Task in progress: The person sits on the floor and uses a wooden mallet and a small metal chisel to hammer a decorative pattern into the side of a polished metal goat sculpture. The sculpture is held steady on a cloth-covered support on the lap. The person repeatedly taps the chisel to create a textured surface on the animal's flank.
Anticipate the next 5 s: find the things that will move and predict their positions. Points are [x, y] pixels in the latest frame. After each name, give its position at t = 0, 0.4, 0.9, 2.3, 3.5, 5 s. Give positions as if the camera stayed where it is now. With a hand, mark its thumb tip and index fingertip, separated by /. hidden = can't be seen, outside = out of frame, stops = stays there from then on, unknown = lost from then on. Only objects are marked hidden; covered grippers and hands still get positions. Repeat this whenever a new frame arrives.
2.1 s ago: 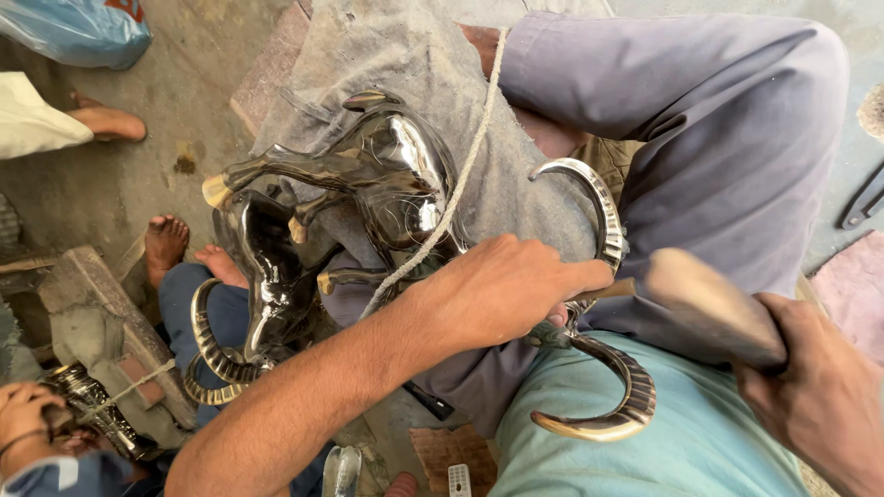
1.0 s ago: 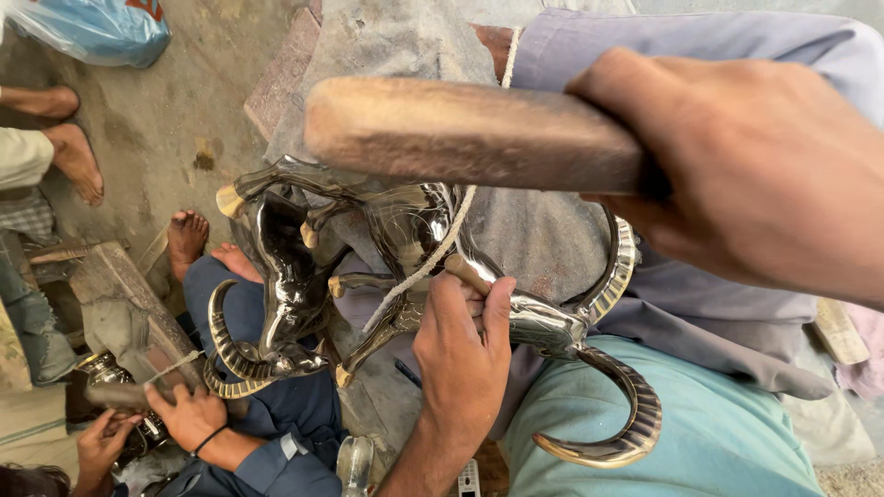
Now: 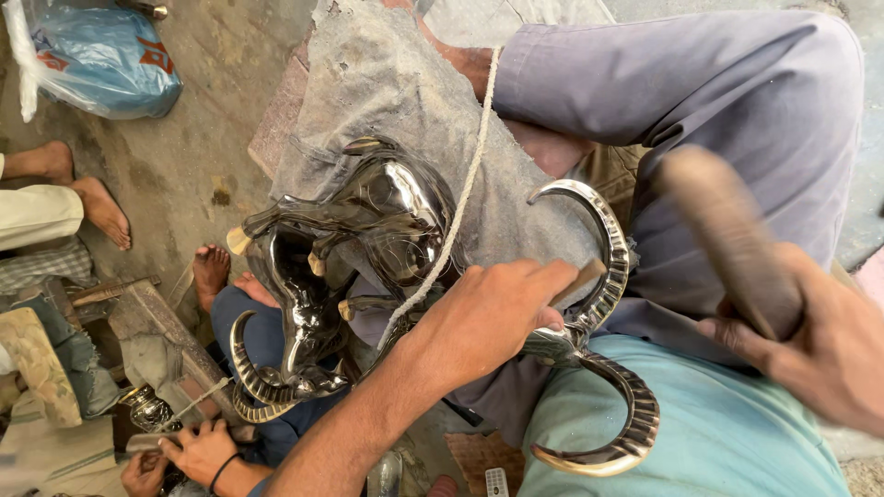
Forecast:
flat wooden mallet: [732, 246] [770, 289] [664, 258] [597, 189] [761, 246] [509, 147]
small metal chisel: [577, 282] [588, 277] [557, 254] [500, 258] [580, 252] [456, 285]
left hand: [562, 315]/[563, 278] [568, 308]/[569, 276] [533, 282]/[537, 263] [521, 283]/[490, 259] [561, 283]/[557, 258] [491, 286]/[462, 291]
right hand: [717, 333]/[739, 287] [746, 354]/[763, 305] [685, 306]/[705, 255] [728, 192]/[659, 128] [754, 342]/[767, 281] [654, 174]/[573, 111]

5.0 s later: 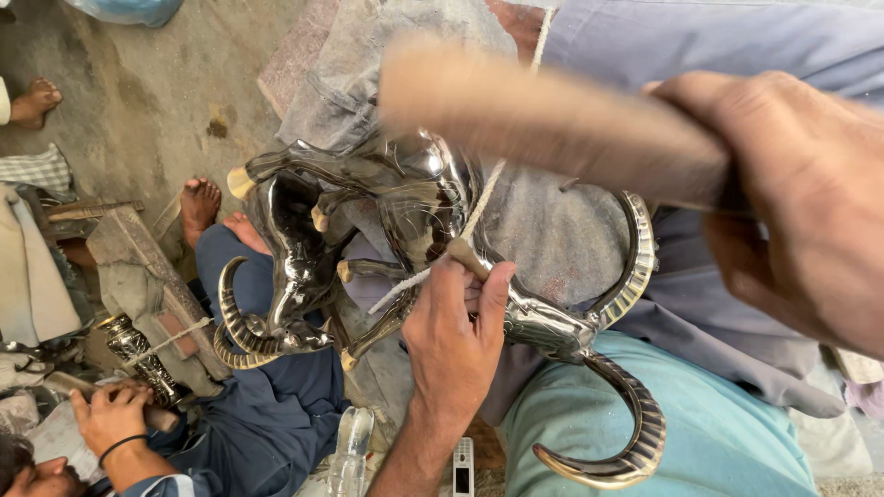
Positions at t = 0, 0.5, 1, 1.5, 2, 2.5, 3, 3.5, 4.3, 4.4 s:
flat wooden mallet: [566, 124] [629, 195] [724, 195] [753, 227] [663, 191] [639, 126] [600, 170] [599, 196] [640, 101] [635, 123]
small metal chisel: [472, 264] [505, 256] [571, 235] [590, 237] [541, 219] [503, 238] [499, 271] [489, 265] [500, 260] [500, 260]
left hand: [510, 271]/[477, 271] [530, 270]/[499, 249] [564, 275]/[552, 231] [568, 271]/[561, 237] [544, 263]/[520, 232] [526, 270]/[494, 245] [522, 286]/[494, 268] [517, 281]/[489, 271] [526, 282]/[495, 264] [528, 283]/[498, 265]
right hand: [722, 181]/[653, 95] [773, 197]/[710, 110] [757, 283]/[754, 205] [736, 323]/[762, 266] [743, 247]/[724, 172] [779, 171]/[715, 85] [776, 187]/[677, 111] [766, 192]/[681, 108] [744, 175]/[711, 87] [748, 188]/[703, 98]

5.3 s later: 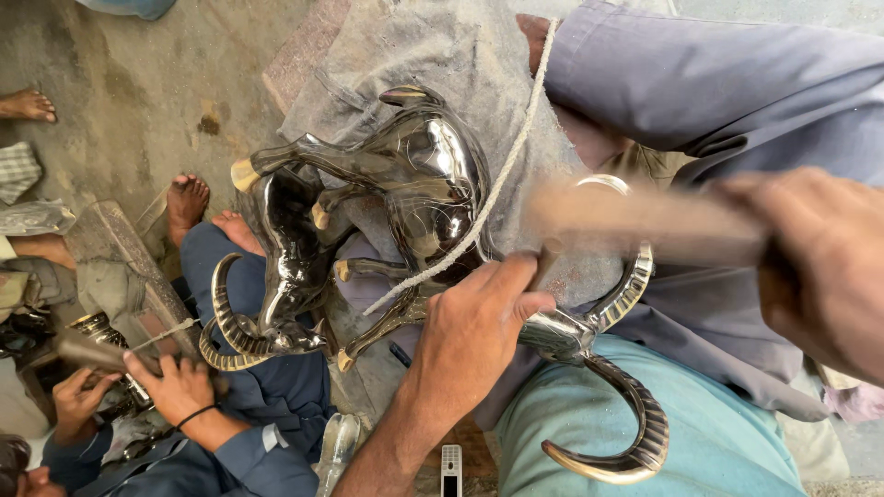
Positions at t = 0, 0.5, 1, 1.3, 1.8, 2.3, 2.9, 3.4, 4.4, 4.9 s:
flat wooden mallet: [649, 224] [717, 202] [557, 180] [435, 209] [494, 103] [637, 170] [740, 200] [717, 195] [538, 97] [489, 188]
small metal chisel: [543, 268] [388, 292] [443, 288] [436, 293] [461, 243] [531, 217] [553, 218] [573, 220] [468, 240] [460, 269]
left hand: [553, 302]/[532, 264] [449, 292]/[418, 277] [487, 280]/[459, 280] [484, 280]/[455, 286] [504, 261]/[472, 250] [535, 265]/[515, 234] [532, 260]/[528, 233] [540, 251]/[545, 238] [504, 266]/[471, 254] [500, 278]/[475, 285]
right hand: [767, 248]/[744, 172] [792, 243]/[763, 176] [717, 180]/[640, 104] [619, 170]/[537, 105] [674, 109]/[583, 62] [754, 202]/[700, 129] [774, 278]/[774, 207] [729, 281]/[738, 222] [702, 127]/[621, 66] [678, 148]/[558, 83]

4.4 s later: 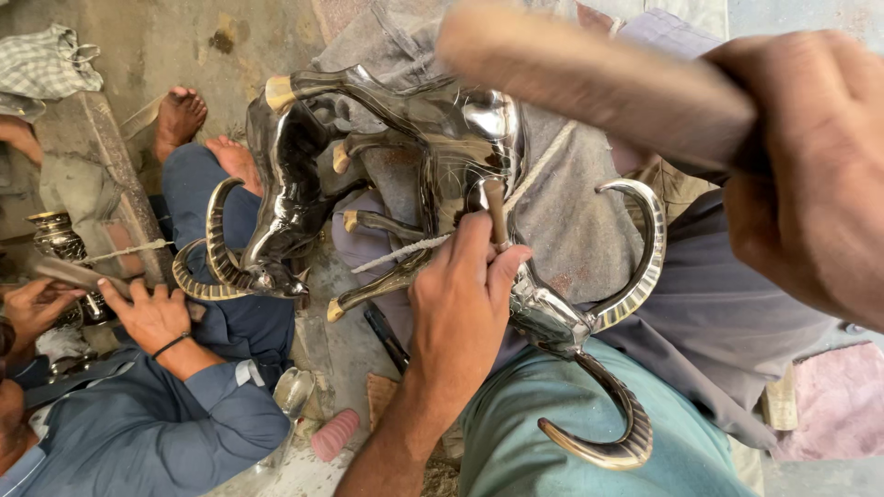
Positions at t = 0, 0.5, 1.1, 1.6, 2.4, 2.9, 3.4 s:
flat wooden mallet: [608, 86] [543, 164] [597, 221] [533, 150] [584, 24] [676, 79] [787, 133]
small metal chisel: [496, 215] [480, 243] [469, 245] [460, 247] [500, 208] [521, 187] [586, 188]
left hand: [526, 249]/[496, 230] [519, 260]/[491, 262] [504, 259]/[483, 253] [501, 245]/[482, 253] [525, 236]/[496, 224] [537, 234]/[512, 208] [551, 229]/[547, 215]
right hand: [761, 153]/[704, 72] [743, 164]/[652, 69] [793, 193]/[709, 104] [723, 126]/[611, 41] [752, 49]/outside [802, 117]/[747, 46] [833, 221]/[843, 149]

